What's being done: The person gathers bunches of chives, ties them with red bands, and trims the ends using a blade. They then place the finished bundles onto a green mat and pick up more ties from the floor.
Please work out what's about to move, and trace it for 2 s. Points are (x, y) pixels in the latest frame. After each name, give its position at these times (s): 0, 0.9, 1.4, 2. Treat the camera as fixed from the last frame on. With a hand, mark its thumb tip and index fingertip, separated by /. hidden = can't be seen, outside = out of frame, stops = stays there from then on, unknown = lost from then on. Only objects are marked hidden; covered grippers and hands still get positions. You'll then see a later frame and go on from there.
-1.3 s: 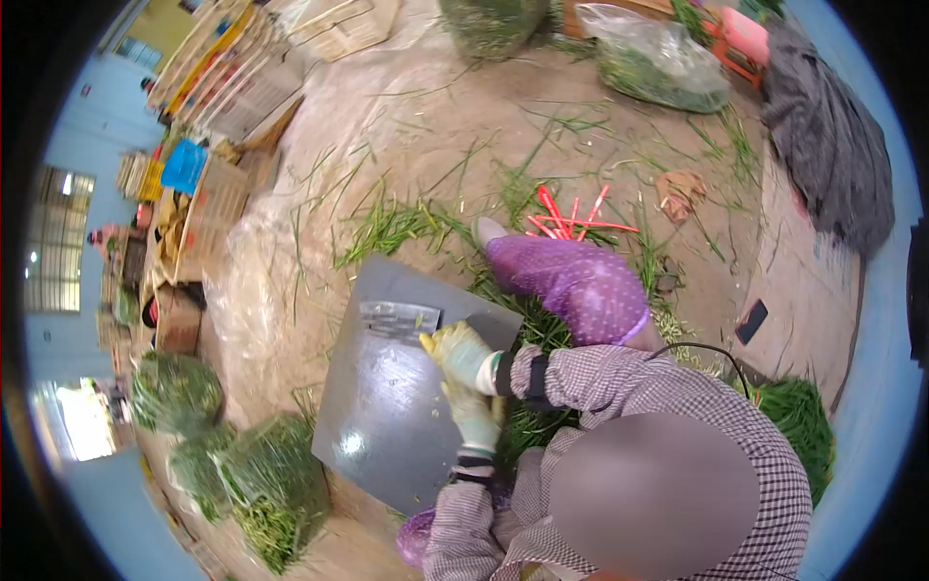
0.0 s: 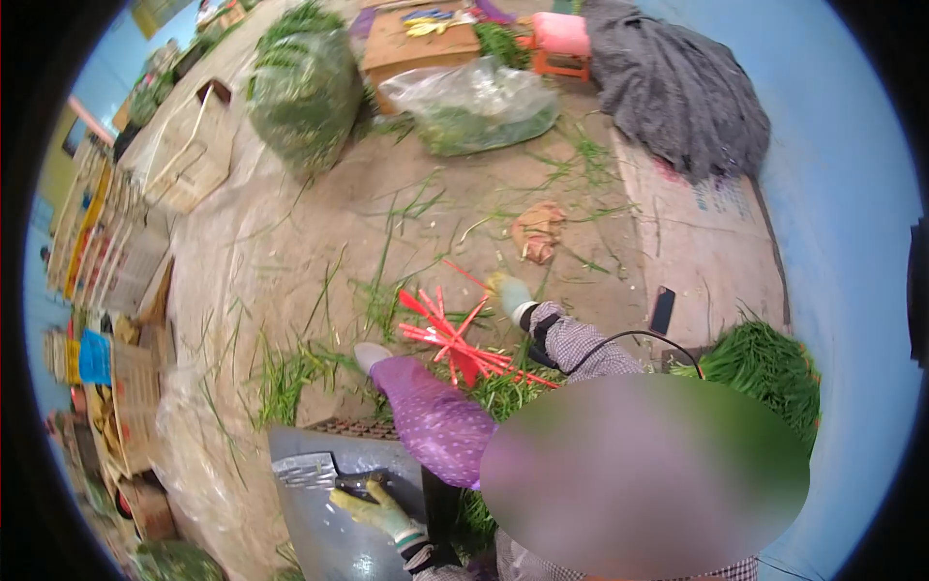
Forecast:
red tie band: (469, 276) outside outside (345, 577)
left hand: (368, 483)/(331, 491) outside outside outside
right hand: (487, 292)/(490, 290) outside outside (390, 574)/(383, 572)

